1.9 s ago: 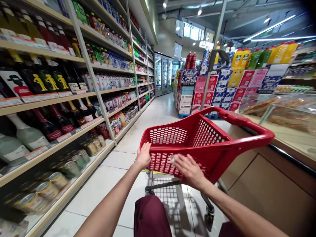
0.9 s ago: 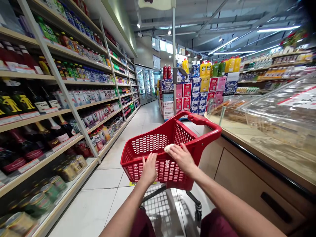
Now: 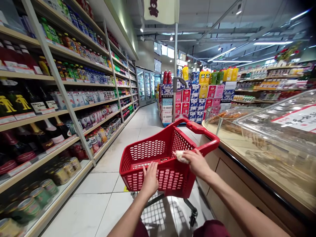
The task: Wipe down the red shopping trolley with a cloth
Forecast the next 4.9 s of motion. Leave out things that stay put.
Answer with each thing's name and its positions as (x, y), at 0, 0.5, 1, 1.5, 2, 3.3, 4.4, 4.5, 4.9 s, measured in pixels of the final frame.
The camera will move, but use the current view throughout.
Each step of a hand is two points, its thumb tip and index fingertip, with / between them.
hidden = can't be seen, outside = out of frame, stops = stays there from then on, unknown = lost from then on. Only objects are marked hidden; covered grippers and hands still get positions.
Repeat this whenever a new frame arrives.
red shopping trolley: (163, 157) (165, 157) (166, 157) (167, 156) (168, 155) (169, 155) (171, 156) stops
small white cloth: (181, 156) (195, 148) (197, 145) (196, 143) (186, 149) (171, 158) (192, 148) (189, 149) (179, 154)
left hand: (153, 181)/(157, 163) (155, 182)/(159, 163) (159, 182)/(161, 163) (162, 181)/(163, 163) (165, 182)/(165, 163) (165, 184)/(165, 164) (165, 184)/(165, 164) (165, 183)/(165, 164) (156, 183)/(157, 164)
right hand: (196, 155)/(187, 153) (202, 152)/(195, 148) (199, 151)/(194, 145) (197, 151)/(194, 145) (188, 155)/(185, 150) (176, 160)/(171, 158) (193, 154)/(188, 148) (183, 160)/(177, 154) (176, 161)/(170, 156)

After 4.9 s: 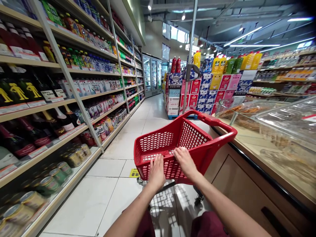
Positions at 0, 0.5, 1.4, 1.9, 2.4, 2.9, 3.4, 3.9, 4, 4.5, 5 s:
red shopping trolley: (178, 147) (180, 146) (181, 145) (180, 144) (180, 145) (183, 142) (179, 141) stops
small white cloth: (186, 148) (172, 152) (173, 156) (178, 159) (179, 161) (188, 177) (186, 162) (195, 162) (177, 163) (173, 174) (181, 178)
left hand: (161, 174)/(162, 156) (160, 175)/(160, 157) (161, 186)/(160, 166) (159, 178)/(160, 163) (157, 176)/(158, 161) (170, 182)/(174, 165) (167, 176)/(170, 160) (164, 175)/(166, 161) (167, 177)/(168, 161) (167, 178)/(170, 163) (163, 175)/(167, 162)
right hand: (182, 155)/(176, 149) (182, 156)/(176, 150) (178, 159)/(171, 153) (181, 166)/(176, 158) (185, 177)/(177, 166) (197, 190)/(191, 175) (191, 171)/(185, 162) (195, 170)/(190, 160) (183, 171)/(178, 162) (179, 190)/(171, 182) (187, 187)/(179, 180)

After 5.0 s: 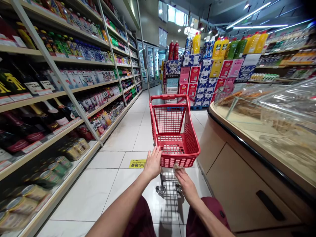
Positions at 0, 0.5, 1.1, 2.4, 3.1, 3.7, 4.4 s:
small white cloth: (176, 167) (196, 159) (178, 154) (200, 152) (181, 156) (184, 153) (175, 153)
left hand: (158, 165)/(162, 152) (166, 171)/(169, 153) (167, 172)/(169, 154) (169, 173)/(171, 154) (170, 173)/(171, 153) (179, 162)/(180, 158) (163, 164)/(165, 151)
right hand: (182, 175)/(174, 169) (200, 170)/(195, 159) (184, 159)/(177, 151) (204, 154)/(197, 150) (188, 160)/(181, 154) (189, 153)/(187, 149) (180, 157)/(174, 149)

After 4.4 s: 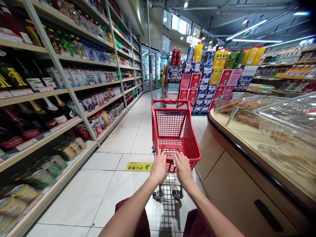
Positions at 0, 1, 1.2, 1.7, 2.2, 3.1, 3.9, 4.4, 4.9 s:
small white cloth: (176, 158) (185, 168) (169, 167) (184, 170) (195, 161) (173, 158) (174, 158) (177, 156) (192, 157)
left hand: (163, 168)/(166, 155) (163, 174)/(166, 155) (161, 174)/(165, 156) (161, 174)/(164, 155) (160, 174)/(164, 155) (161, 174)/(164, 156) (162, 173)/(166, 157) (160, 174)/(166, 157) (159, 175)/(166, 158)
right hand: (181, 162)/(175, 154) (188, 176)/(184, 166) (176, 172)/(170, 165) (189, 174)/(182, 168) (198, 170)/(194, 164) (180, 162)/(175, 155) (183, 162)/(177, 155) (182, 161)/(178, 155) (189, 160)/(186, 153)

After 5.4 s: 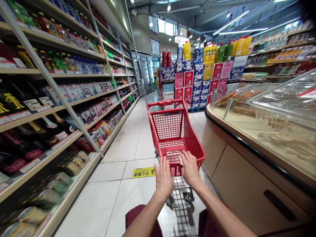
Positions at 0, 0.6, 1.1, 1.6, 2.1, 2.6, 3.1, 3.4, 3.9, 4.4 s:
small white cloth: (182, 159) (165, 159) (169, 162) (179, 165) (187, 164) (186, 164) (178, 163) (188, 163) (168, 163) (186, 160)
left hand: (167, 177)/(168, 160) (164, 164)/(167, 155) (167, 164)/(171, 157) (176, 167)/(179, 161) (184, 167)/(187, 163) (183, 166)/(187, 162) (176, 164)/(181, 161) (184, 165)/(187, 161) (166, 162)/(170, 160) (185, 163)/(188, 158)
right hand: (187, 163)/(184, 153) (193, 162)/(193, 151) (195, 160)/(194, 150) (193, 164)/(192, 155) (198, 162)/(197, 153) (198, 162)/(196, 152) (198, 162)/(197, 152) (194, 162)/(193, 153) (185, 170)/(186, 158) (205, 167)/(199, 162)

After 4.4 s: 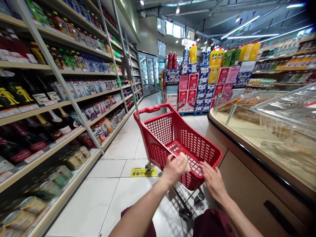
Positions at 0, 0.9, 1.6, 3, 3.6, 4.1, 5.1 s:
red shopping trolley: (175, 144) (166, 147) (166, 148) (166, 148) (167, 147) (165, 146) (164, 145)
small white cloth: (185, 163) (147, 147) (154, 150) (145, 144) (170, 154) (175, 152) (213, 163)
left hand: (184, 166)/(187, 161) (150, 150)/(154, 145) (149, 152)/(154, 148) (144, 149)/(149, 142) (163, 155)/(168, 150) (172, 157)/(175, 148) (164, 162)/(164, 149)
right hand: (203, 171)/(198, 166) (201, 165)/(198, 166) (193, 165)/(189, 162) (196, 160)/(191, 159) (196, 160)/(191, 160) (179, 158)/(177, 148) (212, 168)/(205, 156)

